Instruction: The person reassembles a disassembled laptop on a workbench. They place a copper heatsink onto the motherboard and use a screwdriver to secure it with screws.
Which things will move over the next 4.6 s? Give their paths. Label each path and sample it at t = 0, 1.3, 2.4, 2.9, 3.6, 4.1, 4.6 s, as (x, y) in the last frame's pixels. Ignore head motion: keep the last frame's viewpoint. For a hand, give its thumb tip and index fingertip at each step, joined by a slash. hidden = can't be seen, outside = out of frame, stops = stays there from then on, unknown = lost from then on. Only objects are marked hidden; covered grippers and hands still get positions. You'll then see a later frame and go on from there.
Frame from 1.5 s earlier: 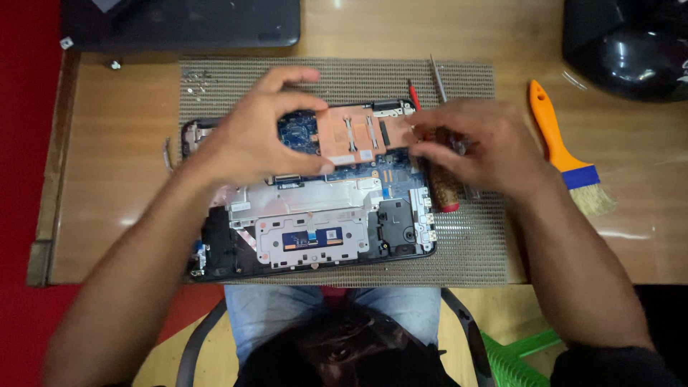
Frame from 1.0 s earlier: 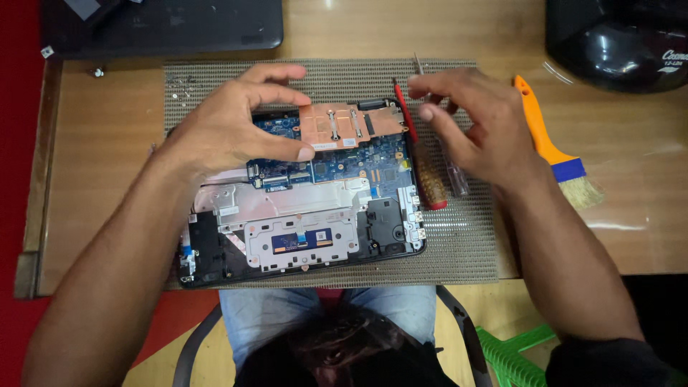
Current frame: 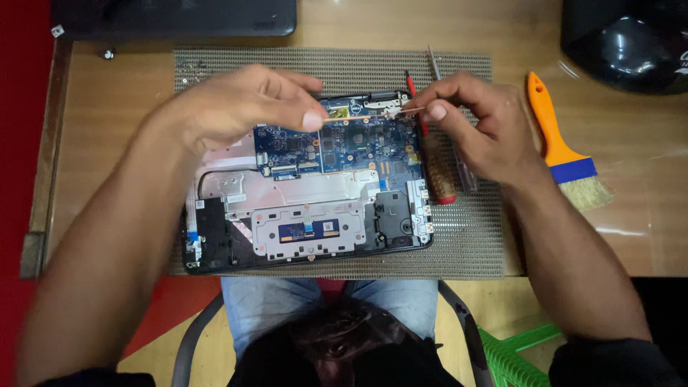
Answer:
copper heatsink plate: (363, 116) (359, 126) (359, 144) (358, 142) stops
left hand: (320, 121)/(323, 126) (325, 145)/(327, 119) (328, 186)/(329, 114) (326, 181)/(326, 110) (333, 175)/(330, 111) stops
right hand: (430, 104)/(415, 101) (421, 124)/(410, 110) (403, 160)/(400, 142) (401, 159)/(398, 140) stops

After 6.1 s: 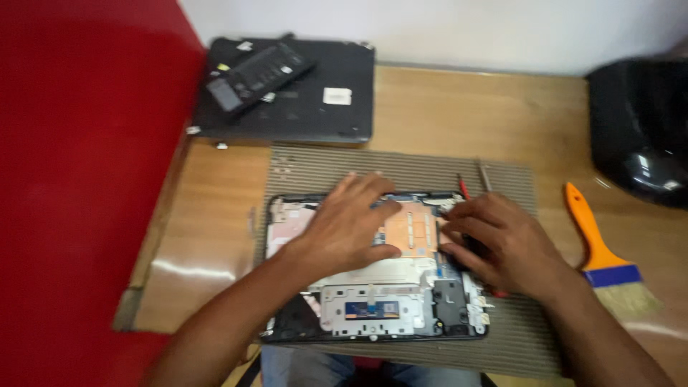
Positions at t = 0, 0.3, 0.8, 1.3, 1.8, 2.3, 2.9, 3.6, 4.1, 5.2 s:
left hand: (398, 253)/(399, 205) (395, 254)/(399, 209) (397, 258)/(399, 206) (398, 255)/(399, 206) (399, 257)/(398, 207) (399, 257)/(397, 207) (395, 258)/(396, 207) (400, 257)/(400, 205) (398, 254)/(396, 208) (401, 254)/(405, 222)
right hand: (443, 246)/(445, 229) (435, 250)/(437, 234) (433, 249)/(427, 219) (433, 246)/(427, 217) (433, 246)/(431, 216) (435, 244)/(434, 213) (438, 240)/(437, 212) (441, 261)/(422, 238) (442, 267)/(422, 249) (450, 216)/(448, 207)

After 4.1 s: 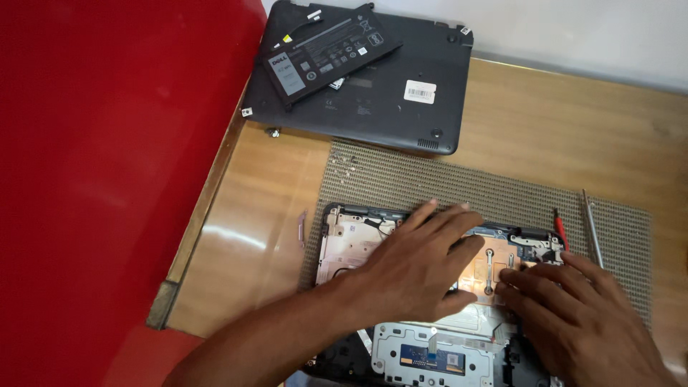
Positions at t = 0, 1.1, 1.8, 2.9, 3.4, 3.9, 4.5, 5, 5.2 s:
copper heatsink plate: (495, 271) (502, 273) (499, 273) (504, 274) (512, 274) (510, 275) (510, 274) (504, 274) (502, 274)
left hand: (470, 297)/(478, 244) (472, 296)/(485, 261) (476, 293)/(476, 277) (470, 292)/(476, 277) (474, 292)/(479, 275) stops
right hand: (518, 319)/(498, 294) (558, 274)/(555, 261) (512, 293)/(514, 265) (604, 278)/(620, 278) (574, 296)/(557, 282) (577, 291)/(555, 281) (579, 292)/(556, 278) (568, 295)/(547, 278) (549, 306)/(545, 279)

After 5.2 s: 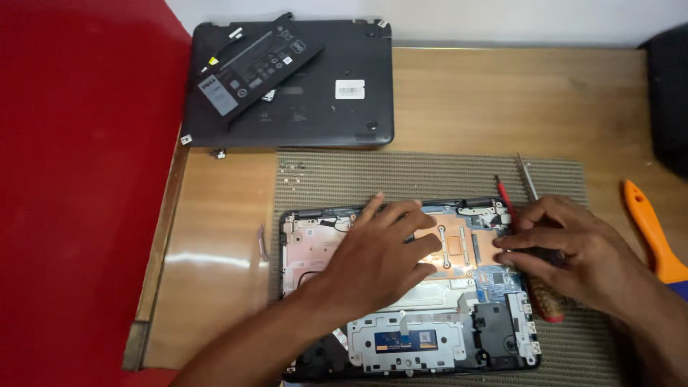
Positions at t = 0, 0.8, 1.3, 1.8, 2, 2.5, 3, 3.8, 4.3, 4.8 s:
red screwdriver with brown grip: (539, 285) (539, 285) (539, 285) (539, 285) (539, 285) (543, 260) (627, 201) (344, 156) (337, 156) (334, 157)
left hand: (432, 269)/(435, 248) (430, 269)/(433, 253) (428, 267)/(431, 252) (420, 268)/(431, 252) (414, 267)/(429, 252) (420, 267)/(430, 251) (418, 270)/(429, 249) (428, 271)/(437, 243) stops
right hand: (501, 267)/(493, 243) (589, 201)/(586, 190) (535, 250)/(559, 236) outside (635, 234)/(639, 236) (536, 314)/(553, 282) (656, 203)/(685, 173) (372, 155)/(375, 125) (360, 154)/(366, 128) (356, 153)/(360, 130)

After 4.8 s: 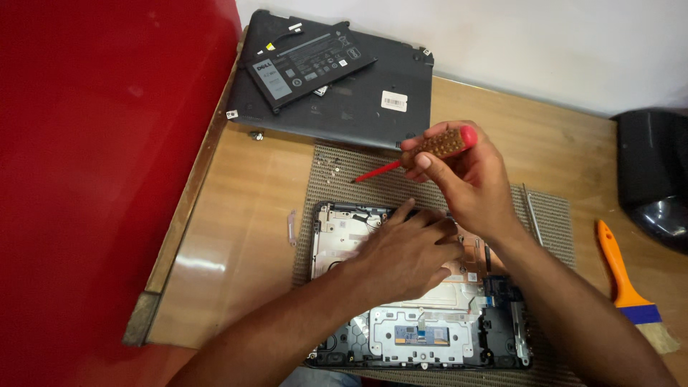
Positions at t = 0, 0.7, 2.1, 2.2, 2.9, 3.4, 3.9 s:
red screwdriver with brown grip: (418, 155) (590, 187) (593, 216) (587, 217) (569, 224) (571, 224) (572, 234)
tiny screw: (351, 182) (439, 189) (461, 223) (459, 224) (451, 228) stops
left hand: (449, 274)/(455, 252) (446, 251)/(460, 238) (455, 231)/(452, 215) (456, 231)/(454, 213) (447, 229)/(448, 225) stops
right hand: (421, 157)/(427, 137) (630, 189)/(635, 163) (637, 217)/(633, 198) (627, 218)/(623, 200) (604, 225)/(609, 203) (605, 229)/(609, 206) (602, 240)/(618, 221)

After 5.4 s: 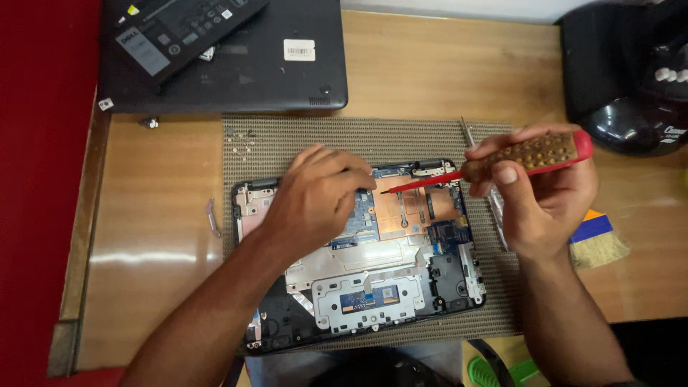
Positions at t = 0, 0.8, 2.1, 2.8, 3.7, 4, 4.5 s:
red screwdriver with brown grip: (486, 168) (459, 172) (496, 154) (491, 165) (492, 164) (497, 163) (501, 162)
left hand: (345, 185)/(372, 187) (385, 203)/(388, 199) (381, 203)/(380, 200) (377, 196)/(378, 199) (377, 195)/(382, 194) (374, 192)/(380, 192) (372, 192)/(378, 192)
right hand: (503, 162)/(518, 143) (448, 163)/(483, 143) (520, 129)/(529, 126) (509, 154)/(523, 133) (512, 150)/(529, 133) (524, 150)/(538, 131) (528, 153)/(544, 130)

